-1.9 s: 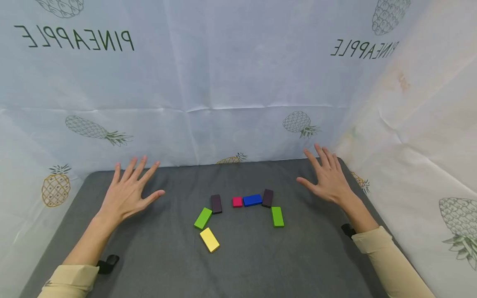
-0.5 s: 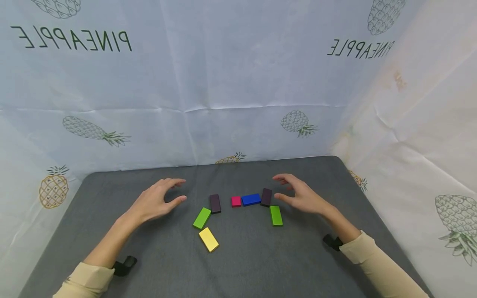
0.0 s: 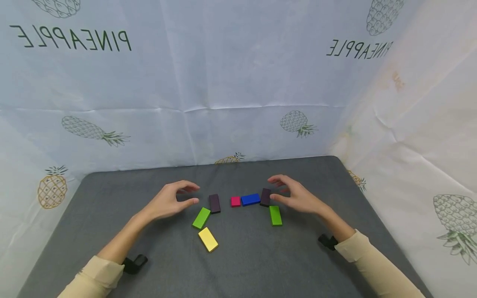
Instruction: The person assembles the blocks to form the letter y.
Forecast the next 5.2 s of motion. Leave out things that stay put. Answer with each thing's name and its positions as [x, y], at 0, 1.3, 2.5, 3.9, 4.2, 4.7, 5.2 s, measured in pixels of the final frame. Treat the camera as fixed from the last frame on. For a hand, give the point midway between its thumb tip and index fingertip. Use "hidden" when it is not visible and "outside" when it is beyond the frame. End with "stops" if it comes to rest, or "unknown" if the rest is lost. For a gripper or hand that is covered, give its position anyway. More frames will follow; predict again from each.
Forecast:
small pink square block: [236, 201] [236, 201] [234, 202] [247, 229] stops
left hand: [196, 197] [232, 204] [230, 205] [244, 231] stops

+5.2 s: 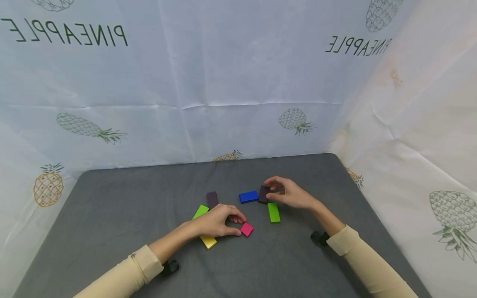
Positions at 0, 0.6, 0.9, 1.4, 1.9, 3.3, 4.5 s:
dark purple rectangular block: [264, 195] [264, 194] [264, 194] [264, 194] [264, 194] [262, 196] [256, 212]
right hand: [266, 192] [265, 194] [265, 196] [266, 196] [265, 196] [262, 199] [255, 216]

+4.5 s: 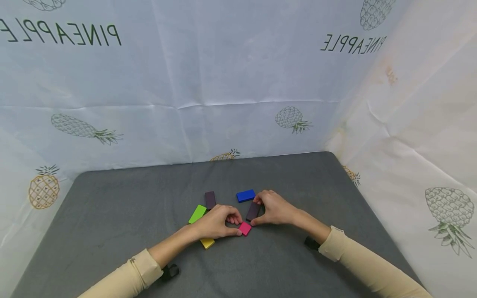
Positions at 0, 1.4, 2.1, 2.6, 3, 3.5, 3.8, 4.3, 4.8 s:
right hand: [253, 215] [254, 215] [254, 216] [254, 216] [254, 216] [259, 208] [266, 206] [273, 211] [273, 214]

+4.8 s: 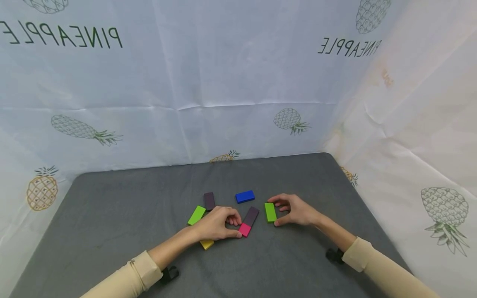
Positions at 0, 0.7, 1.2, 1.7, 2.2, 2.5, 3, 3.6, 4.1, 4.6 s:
green rectangular block: [271, 212] [269, 208] [262, 199] [260, 198] stops
right hand: [272, 215] [271, 210] [264, 201] [261, 200] [261, 197] [260, 197] stops

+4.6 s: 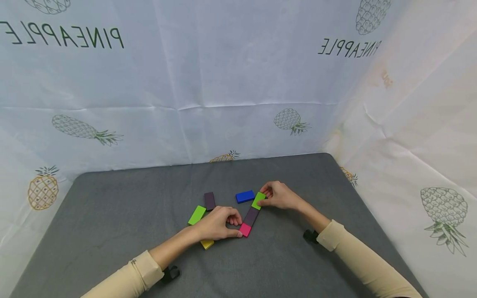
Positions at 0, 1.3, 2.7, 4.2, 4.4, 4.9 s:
dark purple rectangular block: [209, 201] [209, 201] [210, 202] [220, 209] [222, 212] [228, 217]
left hand: [240, 234] [206, 200] [209, 203] [219, 212] [221, 215] [228, 220]
right hand: [260, 201] [260, 198] [246, 229] stops

